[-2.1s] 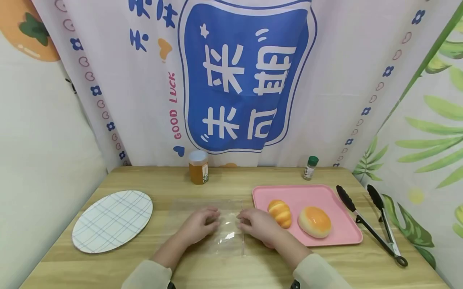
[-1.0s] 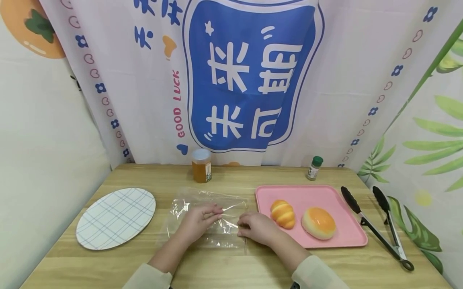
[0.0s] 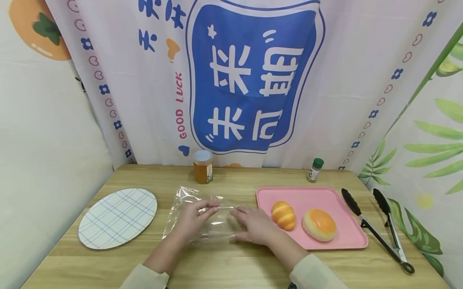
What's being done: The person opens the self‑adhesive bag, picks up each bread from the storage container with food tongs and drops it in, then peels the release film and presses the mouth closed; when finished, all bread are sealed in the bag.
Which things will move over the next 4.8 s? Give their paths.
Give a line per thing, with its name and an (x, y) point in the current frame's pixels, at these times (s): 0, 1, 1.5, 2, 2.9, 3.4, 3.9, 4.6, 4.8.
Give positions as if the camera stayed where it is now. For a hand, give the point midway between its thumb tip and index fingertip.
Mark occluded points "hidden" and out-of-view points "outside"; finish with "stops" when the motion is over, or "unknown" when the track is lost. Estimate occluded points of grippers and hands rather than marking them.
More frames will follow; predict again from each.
round bread bun: (319, 225) (319, 225) (319, 225) (319, 225) (319, 225) (319, 225) (318, 222) (269, 209) (253, 215)
black and steel food tongs: (380, 230) (380, 230) (379, 230) (378, 228) (377, 224) (365, 237) (360, 237) (305, 215) (289, 215)
left hand: (213, 207) (210, 210) (213, 216) (214, 220) (211, 213) stops
right hand: (224, 223) (350, 207) (386, 222) unknown

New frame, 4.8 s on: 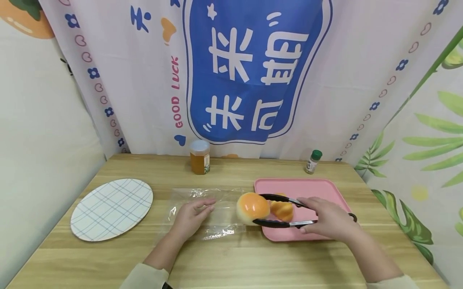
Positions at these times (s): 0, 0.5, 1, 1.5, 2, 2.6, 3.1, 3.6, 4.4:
round bread bun: (252, 208) (237, 214) (224, 217) (219, 219) (217, 219) (219, 215) (217, 219) (215, 220) (194, 219)
black and steel food tongs: (298, 214) (280, 214) (265, 216) (256, 217) (254, 217) (254, 216) (250, 216) (248, 217) (241, 218)
left hand: (208, 204) (211, 205) (215, 208) (218, 209) (218, 209) (218, 209) (220, 211) stops
right hand: (293, 213) (274, 214) (260, 216) (252, 216) (249, 216) (250, 216) (245, 216) (243, 217) (237, 218)

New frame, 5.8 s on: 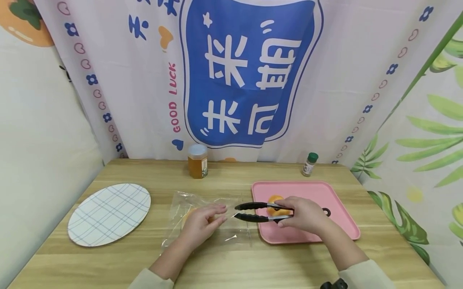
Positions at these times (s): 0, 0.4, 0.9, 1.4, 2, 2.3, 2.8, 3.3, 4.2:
striped croissant-shaped bread: (277, 206) (277, 206) (277, 206) (278, 207) (266, 211) (253, 216) (242, 221) (230, 223) (226, 221)
black and steel food tongs: (273, 213) (274, 210) (317, 211) (317, 213) (306, 215) (293, 215) (280, 216) (269, 224) (263, 227)
right hand: (270, 212) (271, 212) (310, 212) (314, 215) (303, 216) (290, 216) (277, 216) (266, 224) (261, 228)

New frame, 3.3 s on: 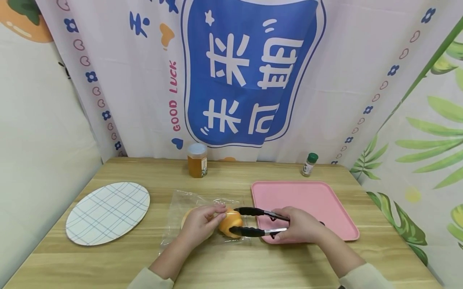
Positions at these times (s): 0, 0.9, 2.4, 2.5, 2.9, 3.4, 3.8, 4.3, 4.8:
striped croissant-shaped bread: (231, 223) (226, 221) (228, 221) (228, 221) (228, 221) (228, 221) (228, 219) (226, 213) (226, 213)
black and steel food tongs: (269, 224) (264, 227) (365, 212) (366, 213) (366, 213) (370, 218) stops
right hand: (266, 224) (261, 228) (360, 209) (362, 210) (364, 210) (343, 202) (280, 209) (241, 233) (229, 231)

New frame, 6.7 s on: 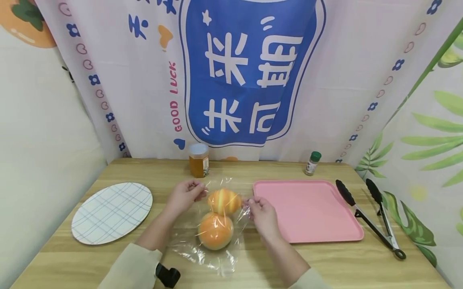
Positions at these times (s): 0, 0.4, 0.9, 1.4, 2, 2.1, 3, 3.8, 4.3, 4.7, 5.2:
clear self-adhesive plastic bag: (216, 225) (231, 195) (232, 195) (231, 204) (231, 203) (231, 203) (233, 204) (229, 209) stops
round bread bun: (216, 230) (230, 213) (232, 215) (231, 221) (230, 223) stops
striped croissant-shaped bread: (224, 201) (230, 192) (231, 194) (231, 199) (230, 204) (230, 204) (233, 205) (226, 205) stops
left hand: (198, 187) (201, 180) (200, 180) (196, 186) (196, 182) (195, 181) (202, 180) (208, 181) stops
right hand: (242, 201) (248, 181) (252, 178) (258, 184) (256, 180) (257, 180) (263, 177) (208, 179) (206, 183) (209, 182) (219, 178)

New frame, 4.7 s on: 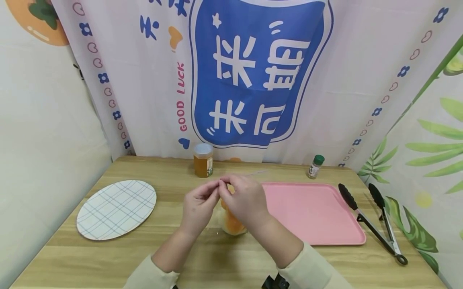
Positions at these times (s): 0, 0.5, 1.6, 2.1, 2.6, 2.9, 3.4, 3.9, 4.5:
thin clear release film strip: hidden (242, 173) (261, 176) (283, 177) (304, 181) (312, 183) hidden hidden hidden
left hand: (216, 185) (214, 184) (202, 180) (197, 177) stops
right hand: (215, 182) (225, 178) (279, 169) (309, 169) (339, 173) (351, 176) (379, 193) (326, 230) (286, 258)

